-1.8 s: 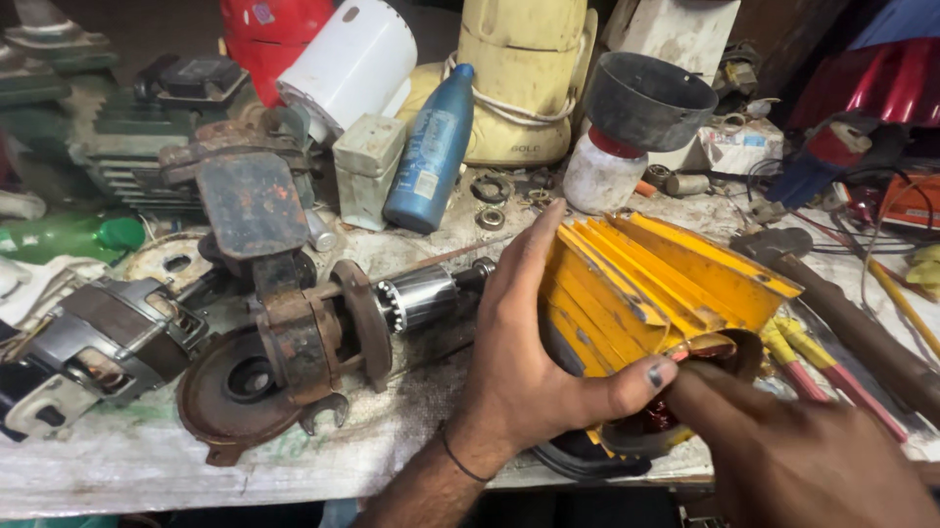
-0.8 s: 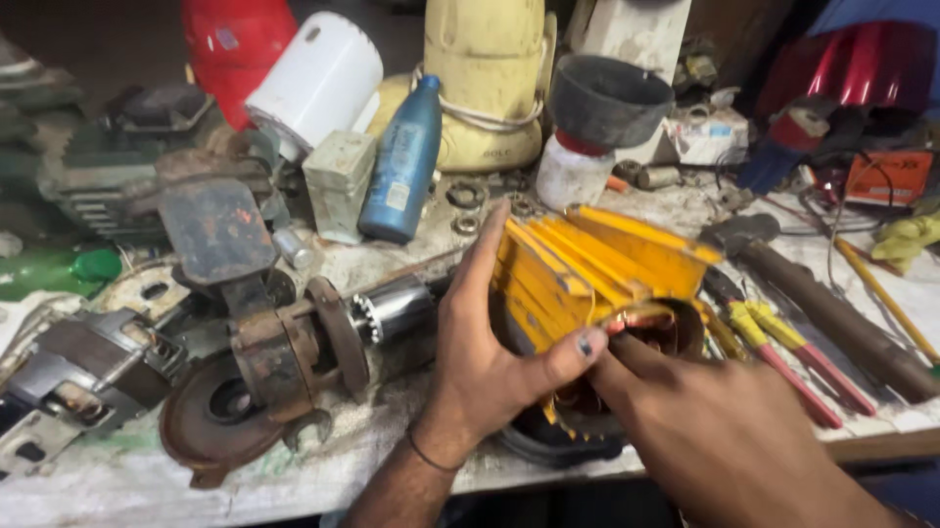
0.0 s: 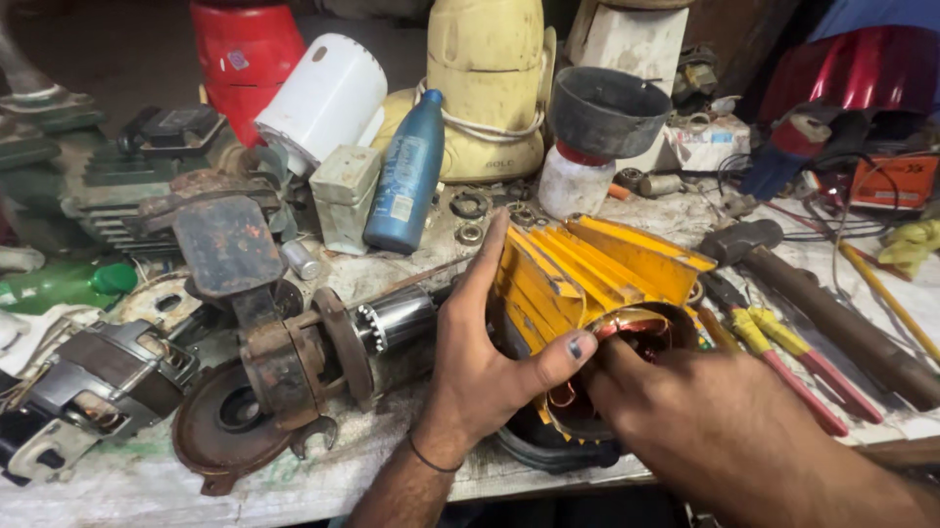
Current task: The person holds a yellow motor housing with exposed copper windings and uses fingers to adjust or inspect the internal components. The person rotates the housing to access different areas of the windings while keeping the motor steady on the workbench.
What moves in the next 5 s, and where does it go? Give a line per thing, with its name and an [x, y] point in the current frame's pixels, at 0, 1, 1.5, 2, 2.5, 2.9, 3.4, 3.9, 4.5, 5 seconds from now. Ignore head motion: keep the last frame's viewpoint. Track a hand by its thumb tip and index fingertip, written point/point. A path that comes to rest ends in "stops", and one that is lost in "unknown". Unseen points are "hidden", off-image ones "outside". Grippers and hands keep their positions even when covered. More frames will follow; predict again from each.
yellow motor housing with copper windings: [595, 315] [602, 334] [596, 330] [601, 332] [605, 327] [609, 333] [612, 329] [609, 333] stops
left hand: [579, 343]/[500, 215] [583, 363]/[507, 221] [582, 360]/[505, 222] [592, 359]/[508, 216] [596, 355]/[508, 221] [599, 362]/[513, 222] [596, 361]/[513, 221] [589, 367]/[513, 224] [594, 367]/[511, 221] [587, 372]/[507, 220]
right hand: [653, 422]/[626, 380] [652, 415]/[619, 369] [650, 420]/[611, 369] [628, 411]/[607, 367] [637, 421]/[612, 379] [633, 416]/[609, 375] [638, 424]/[613, 377] [649, 429]/[631, 392] [646, 430]/[620, 383] [665, 440]/[627, 387]

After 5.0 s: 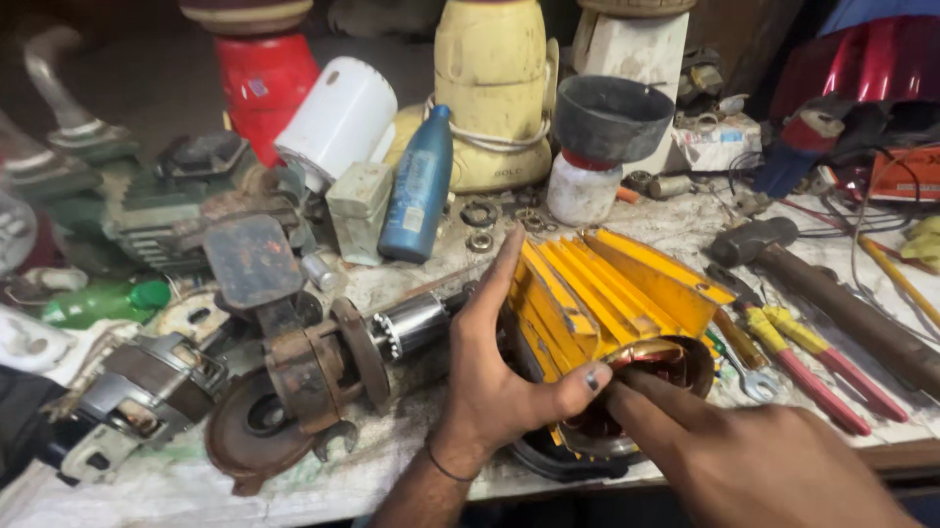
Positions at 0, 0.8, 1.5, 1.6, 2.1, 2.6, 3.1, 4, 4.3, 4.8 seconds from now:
yellow motor housing with copper windings: [613, 334] [614, 331] [628, 336] [629, 334] [641, 333] [644, 332] [642, 332] [645, 330] [641, 330] [635, 328]
left hand: [596, 373]/[515, 228] [595, 371]/[516, 229] [621, 378]/[529, 227] [622, 377]/[528, 227] [631, 383]/[542, 217] [625, 378]/[538, 223] [620, 381]/[537, 222] [636, 374]/[538, 223] [623, 378]/[536, 227] [618, 371]/[531, 221]
right hand: [684, 443]/[644, 390] [661, 450]/[639, 408] [695, 435]/[649, 386] [704, 440]/[666, 402] [691, 437]/[659, 395] [708, 441]/[687, 409] [708, 430]/[688, 398] [724, 440]/[689, 396] [728, 440]/[691, 398] [694, 417]/[676, 382]

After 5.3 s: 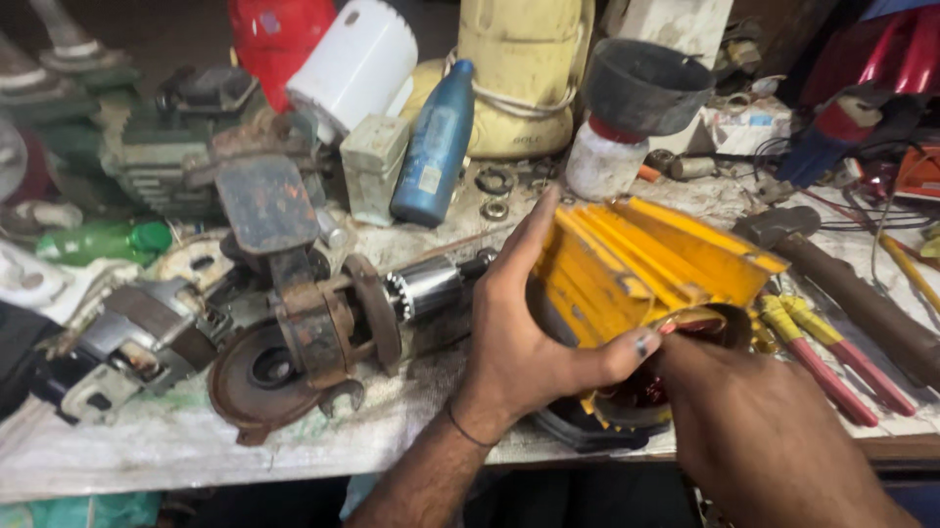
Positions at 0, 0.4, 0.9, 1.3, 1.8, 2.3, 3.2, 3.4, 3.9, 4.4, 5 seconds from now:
yellow motor housing with copper windings: [651, 304] [654, 304] [653, 305] [651, 307] [644, 306] [650, 307] [648, 305] [646, 304] [651, 310] [642, 306] [629, 303]
right hand: [712, 404]/[689, 376] [691, 389]/[666, 361] [680, 408]/[656, 355] [722, 442]/[667, 356] [716, 420]/[671, 363] [704, 403]/[674, 361] [714, 415]/[663, 359] [698, 400]/[648, 345] [699, 401]/[661, 357] [682, 387]/[654, 352] [692, 390]/[654, 343]

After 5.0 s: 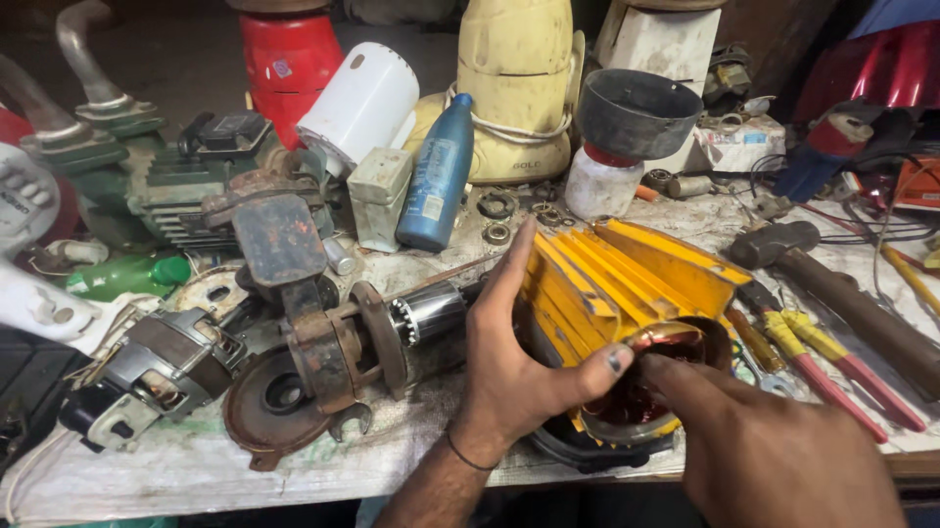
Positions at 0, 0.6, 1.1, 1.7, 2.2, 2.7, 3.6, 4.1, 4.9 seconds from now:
left hand: [617, 353]/[529, 220] [625, 349]/[532, 218] [627, 357]/[539, 227] [614, 355]/[531, 222] [621, 352]/[531, 217] [623, 358]/[537, 222] [633, 367]/[545, 230] [623, 354]/[546, 222] [630, 362]/[533, 223]
right hand: [699, 408]/[659, 361] [687, 405]/[656, 366] [678, 405]/[658, 372] [670, 424]/[646, 376] [663, 418]/[649, 386] [679, 430]/[655, 392] [684, 420]/[659, 382] [705, 429]/[672, 384] [886, 455]/[901, 403]

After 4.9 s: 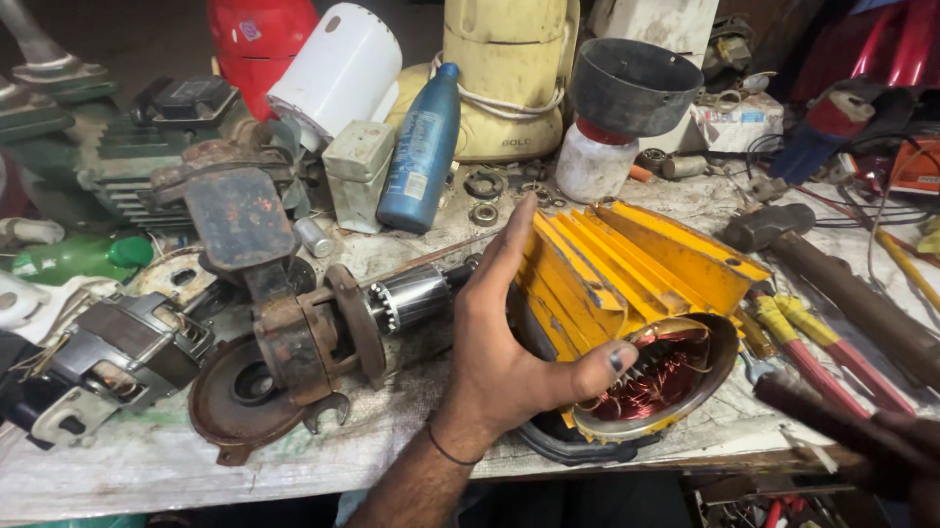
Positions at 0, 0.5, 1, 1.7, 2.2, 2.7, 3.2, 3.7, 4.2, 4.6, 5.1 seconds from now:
yellow motor housing with copper windings: [634, 312] [614, 304] [622, 308] [621, 305] [622, 303] [619, 304] [621, 304] [623, 305] [622, 305] [626, 306] [627, 312]
rolled brown sandpaper: [822, 415] [780, 381] [843, 367] [888, 339] [898, 360] [883, 398] [859, 417] [862, 414] [860, 410] [852, 429] [816, 447]
left hand: [620, 351]/[522, 204] [593, 331]/[510, 194] [605, 336]/[512, 191] [604, 332]/[509, 192] [601, 332]/[510, 192] [599, 330]/[508, 194] [603, 332]/[511, 193] [604, 332]/[510, 191] [601, 334]/[510, 194] [607, 336]/[512, 195] [615, 345]/[515, 201]
right hand: [872, 441]/[888, 390] [856, 400]/[841, 377] [821, 405]/[861, 341] [845, 414]/[891, 363] [855, 416]/[905, 374] [859, 432]/[908, 397] [855, 434]/[904, 403] [850, 433]/[894, 402] [847, 428]/[886, 402] [835, 432]/[871, 407] [805, 454]/[833, 436]

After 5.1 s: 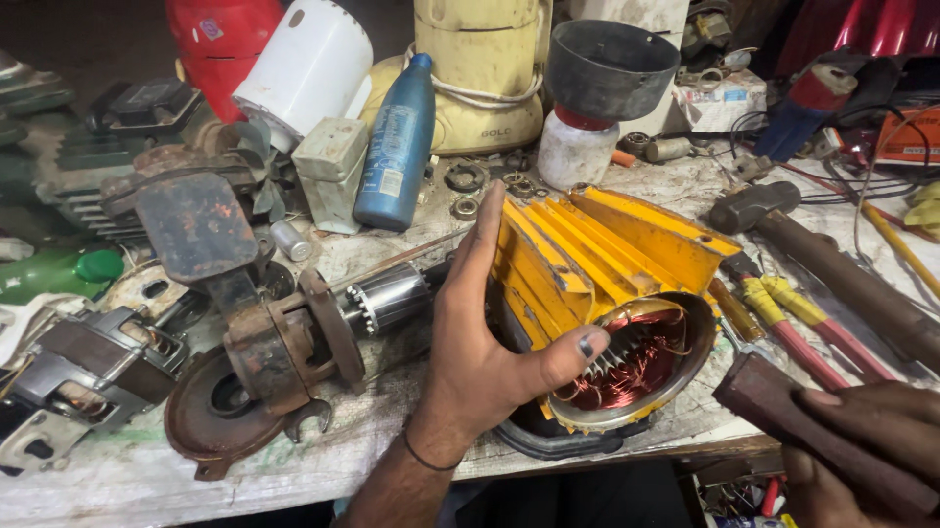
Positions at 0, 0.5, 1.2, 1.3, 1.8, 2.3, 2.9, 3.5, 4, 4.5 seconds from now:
rolled brown sandpaper: [808, 427] [808, 379] [766, 378] [776, 376] [782, 373] [849, 380] [834, 361] [845, 391] [787, 391] [788, 398]
left hand: [598, 337]/[493, 193] [595, 357]/[489, 199] [595, 345]/[493, 186] [597, 346]/[493, 193] [593, 340]/[492, 190] [598, 338]/[492, 190] [595, 339]/[492, 185] [592, 343]/[491, 189] stops
right hand: [798, 434]/[824, 415] [865, 389]/[783, 383] [811, 407]/[772, 383] [814, 403]/[784, 353] [801, 408]/[784, 334] [845, 394]/[807, 376] [816, 377]/[823, 344] [778, 396]/[799, 384] [749, 404]/[717, 376] [766, 404]/[747, 384]

